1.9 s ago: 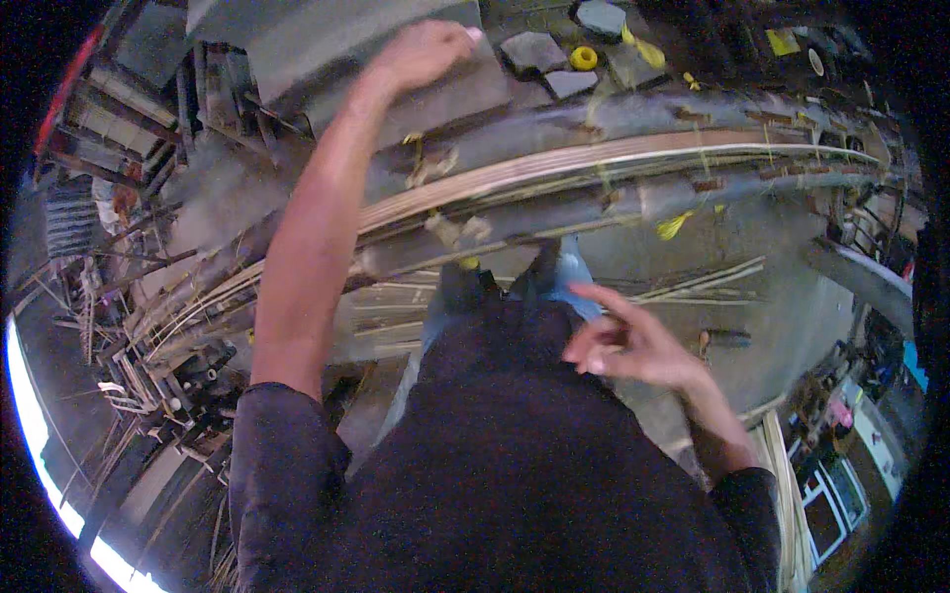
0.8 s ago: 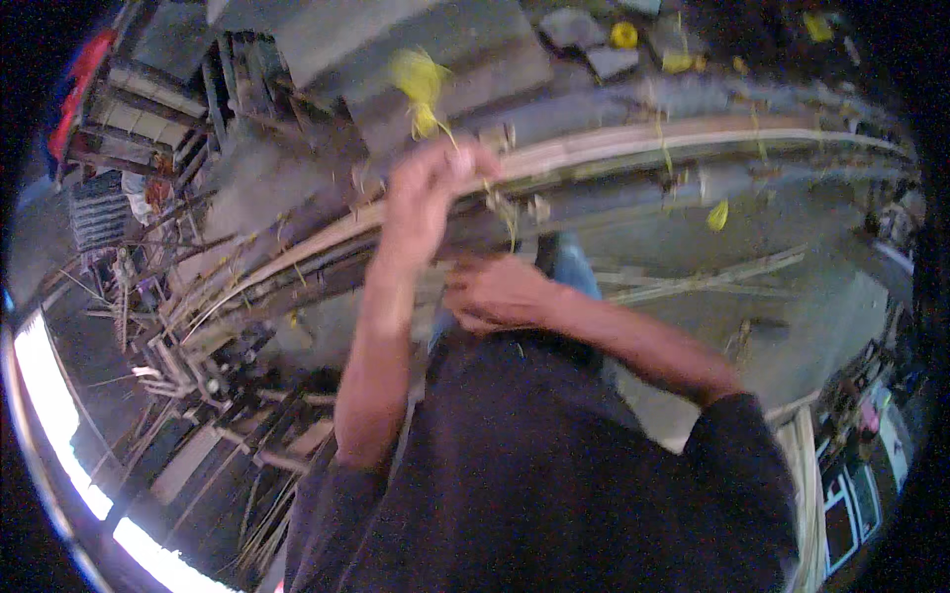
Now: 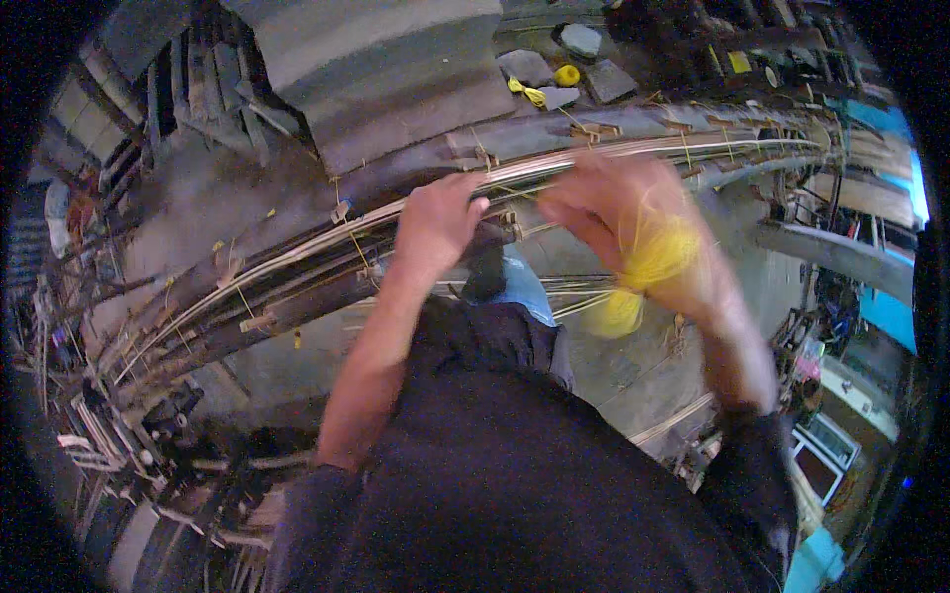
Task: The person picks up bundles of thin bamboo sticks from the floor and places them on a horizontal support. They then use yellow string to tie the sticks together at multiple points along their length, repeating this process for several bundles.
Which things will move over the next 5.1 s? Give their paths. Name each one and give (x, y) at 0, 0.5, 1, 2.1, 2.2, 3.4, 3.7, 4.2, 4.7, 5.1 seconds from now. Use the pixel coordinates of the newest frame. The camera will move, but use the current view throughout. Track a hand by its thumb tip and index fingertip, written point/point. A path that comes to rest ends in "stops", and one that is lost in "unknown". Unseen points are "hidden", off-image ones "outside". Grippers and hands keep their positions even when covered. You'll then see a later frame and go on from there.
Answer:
yellow string bundle: (653, 255) (430, 97) (455, 77) hidden hidden hidden hidden hidden hidden hidden
yellow string bundle: hidden hidden hidden (301, 308) (292, 338) hidden hidden hidden hidden hidden
yellow string bundle: hidden hidden hidden hidden hidden hidden (196, 292) (248, 173) (170, 267) hidden
left hand: (480, 189)/(469, 177) (480, 187)/(471, 182) (460, 74)/(459, 100) (346, 242)/(344, 237) (345, 247)/(343, 242) (245, 270)/(242, 254) (255, 265)/(253, 259) (232, 195)/(240, 219) (171, 347)/(173, 323) (194, 303)/(198, 298)
right hand: (526, 218)/(531, 219) (457, 181)/(470, 179) (617, 171)/(615, 162) (316, 281)/(333, 278) (332, 340)/(348, 330) (180, 334)/(181, 322) (203, 203)/(223, 213) (274, 374)/(279, 363) (210, 380)/(213, 363) (129, 230)/(155, 219)

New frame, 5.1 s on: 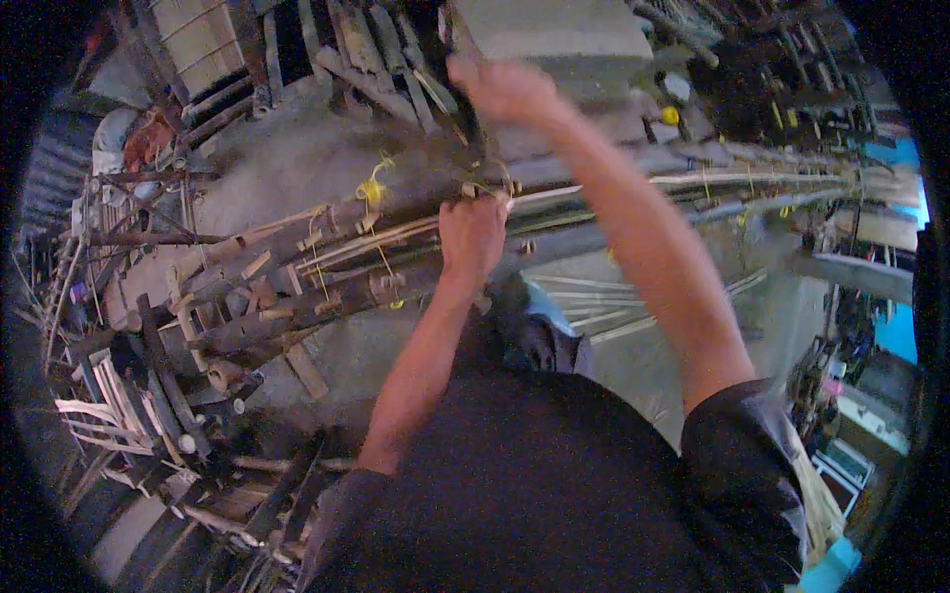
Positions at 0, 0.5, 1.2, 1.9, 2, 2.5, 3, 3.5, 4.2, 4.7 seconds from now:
yellow string bundle: (371, 190) (525, 143) hidden hidden hidden hidden hidden hidden hidden hidden
yellow string bundle: hidden hidden hidden hidden hidden (309, 204) (369, 206) (368, 188) hidden hidden
yellow string bundle: hidden hidden hidden hidden hidden hidden hidden hidden (338, 115) (297, 377)
left hand: (503, 206)/(497, 204) (522, 190)/(518, 208) (456, 199)/(450, 190) (285, 241)/(291, 236) (349, 265)/(348, 247) (402, 237)/(395, 245) (342, 214)/(357, 225) (326, 153)/(321, 144) (346, 254)/(341, 254) (296, 171)/(305, 186)
right hand: (455, 85)/(478, 97) (490, 328)/(484, 315) (566, 359)/(567, 361) (428, 357)/(425, 353) (397, 336)/(397, 338) (369, 157)/(393, 154) (364, 361)/(372, 359) (363, 342)/(366, 324) (323, 142)/(341, 152) (316, 376)/(326, 374)

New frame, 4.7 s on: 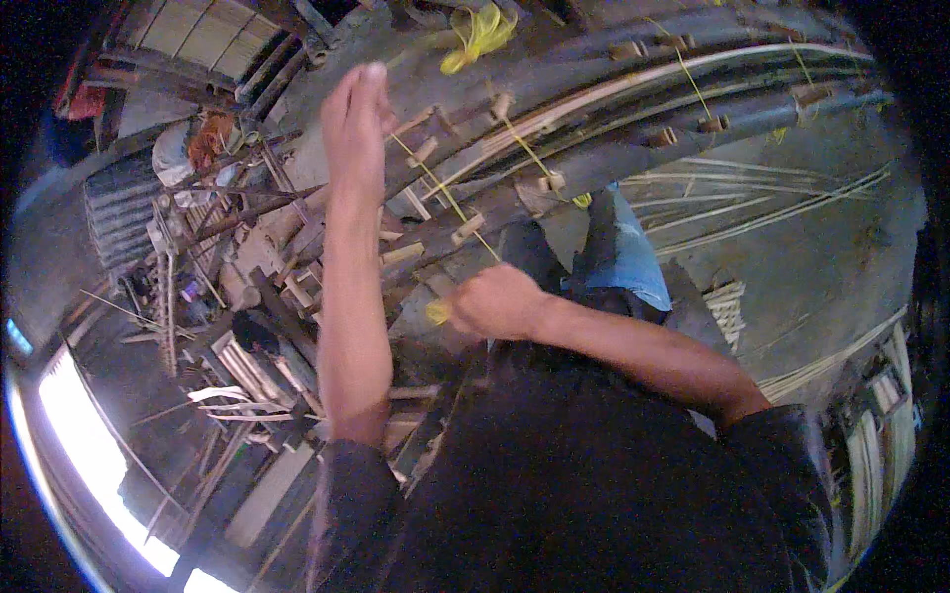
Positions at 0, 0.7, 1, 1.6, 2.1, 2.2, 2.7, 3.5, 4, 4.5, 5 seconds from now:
thin bamboo stick: hidden hidden hidden hidden (735, 186) (722, 201) (855, 236) (891, 156) (857, 111) hidden hidden
left hand: (374, 71)/(395, 87) (424, 18)/(407, 14) outside unknown
right hand: (462, 306)/(473, 301) (702, 294)/(723, 256) (784, 260)/(787, 249) (759, 168)/(754, 171) (733, 176)/(733, 182) (720, 191)/(719, 198) (856, 236)/(850, 234) (885, 145)/(875, 131) (834, 100)/(830, 93) (748, 241)/(742, 246) (774, 201)/(769, 208)

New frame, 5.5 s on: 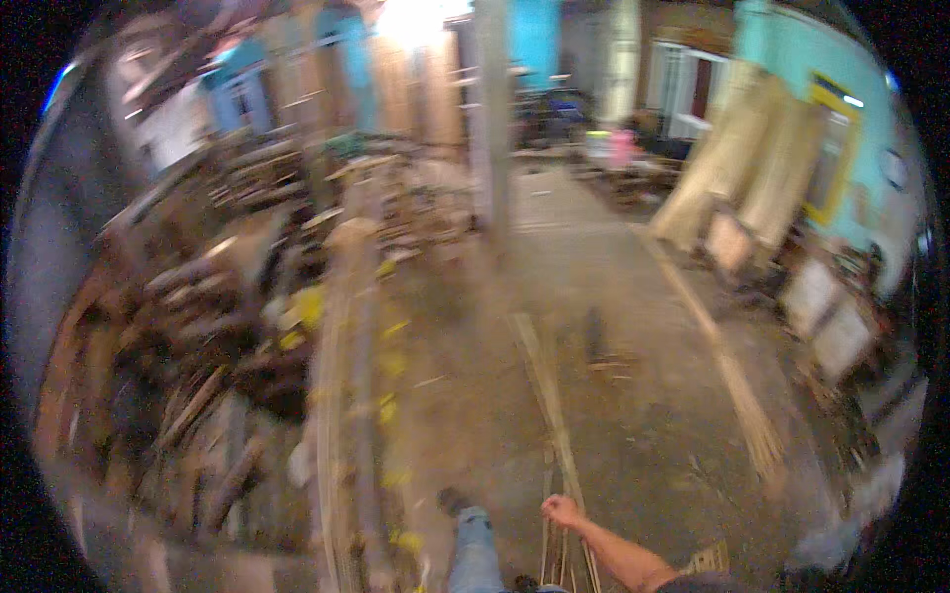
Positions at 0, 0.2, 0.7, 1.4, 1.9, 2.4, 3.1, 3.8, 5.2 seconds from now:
thin bamboo stick: (336, 452) (341, 368) (324, 304) (346, 393) (338, 311) (346, 323) hidden hidden hidden
yellow string bundle: hidden hidden hidden hidden hidden hidden (283, 297) (319, 308) hidden
left hand: outside (472, 495)/(474, 487) (395, 265)/(394, 260) (411, 163)/(396, 158) (345, 287)/(346, 297) (358, 300)/(356, 305) (362, 288)/(362, 294) stops
right hand: (545, 508)/(545, 509) (589, 525)/(594, 531) (520, 367)/(524, 376) (377, 161)/(370, 173) (351, 190)/(353, 203) (450, 287)/(447, 295) (300, 295)/(301, 294) (314, 290)/(317, 294) (363, 259)/(374, 260)

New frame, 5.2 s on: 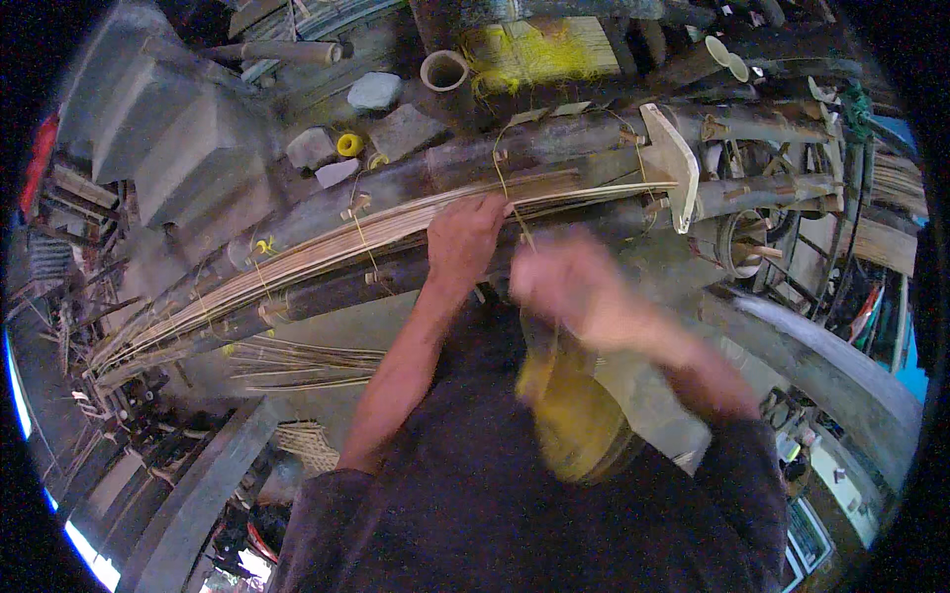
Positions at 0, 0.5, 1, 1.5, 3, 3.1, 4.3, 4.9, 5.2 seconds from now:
yellow string bundle: (572, 415) (485, 281) hidden hidden hidden hidden hidden hidden hidden
yellow string bundle: hidden hidden hidden hidden (396, 322) (413, 356) hidden (346, 145) (346, 145)
yellow string bundle: hidden hidden hidden hidden hidden hidden hidden (244, 328) (235, 257)
left hand: (502, 212)/(493, 211) (470, 78)/(471, 84) (366, 136)/(340, 120) (637, 185)/(632, 173) (363, 239)/(363, 228) (373, 248)/(372, 236) (353, 126)/(356, 139) (273, 271)/(275, 260) (287, 267)/(287, 261)
right hand: (510, 267)/(520, 285) (506, 304)/(499, 291) (620, 311)/(618, 301) (612, 156)/(607, 144) (405, 319)/(406, 313) (407, 320)/(408, 314) (427, 238)/(415, 222) (232, 312)/(227, 301) (247, 187)/(272, 177)

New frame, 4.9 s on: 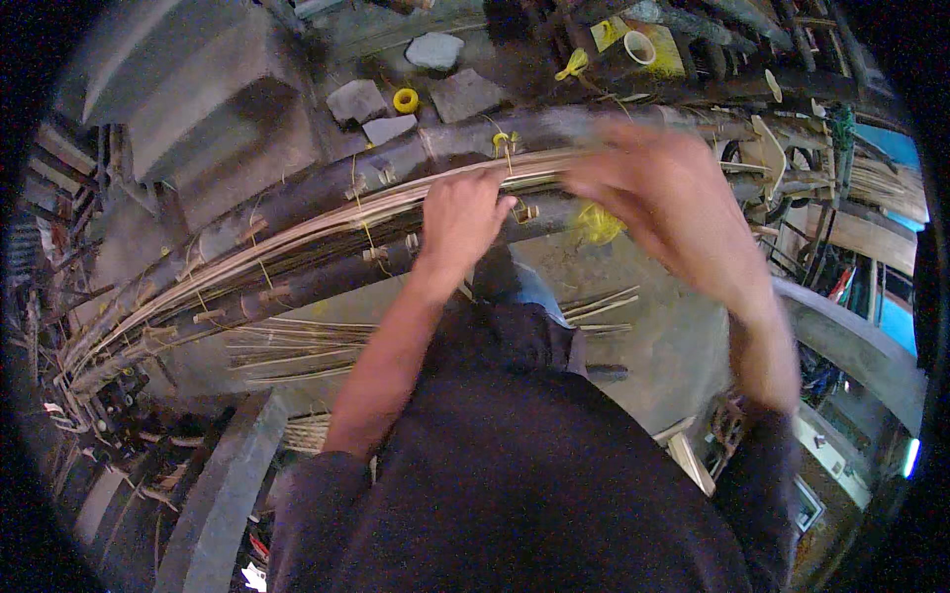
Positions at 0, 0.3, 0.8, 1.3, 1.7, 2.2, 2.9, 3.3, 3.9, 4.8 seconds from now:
yellow string bundle: (597, 224) (557, 138) (498, 43) hidden hidden hidden hidden hidden hidden hidden
yellow string bundle: hidden hidden hidden hidden hidden (318, 130) (394, 101) hidden hidden hidden
yellow string bundle: hidden hidden hidden hidden hidden hidden hidden (289, 338) (256, 302) hidden
left hand: (510, 182)/(499, 171) (520, 181)/(507, 177) (511, 78)/(505, 101) (496, 137)/(484, 127) (319, 116)/(321, 108) (388, 210)/(381, 205) (366, 104)/(363, 120) (257, 232)/(263, 217) (273, 254)/(271, 253) (195, 259)/(203, 247)
right hand: (558, 205)/(535, 190) (469, 78)/(484, 82) (469, 302)/(482, 301) (473, 243)/(466, 260) (399, 301)/(396, 306) (323, 95)/(339, 87) (370, 337)/(358, 314) (297, 321)/(291, 314) (231, 279)/(247, 278) (221, 347)/(218, 340)

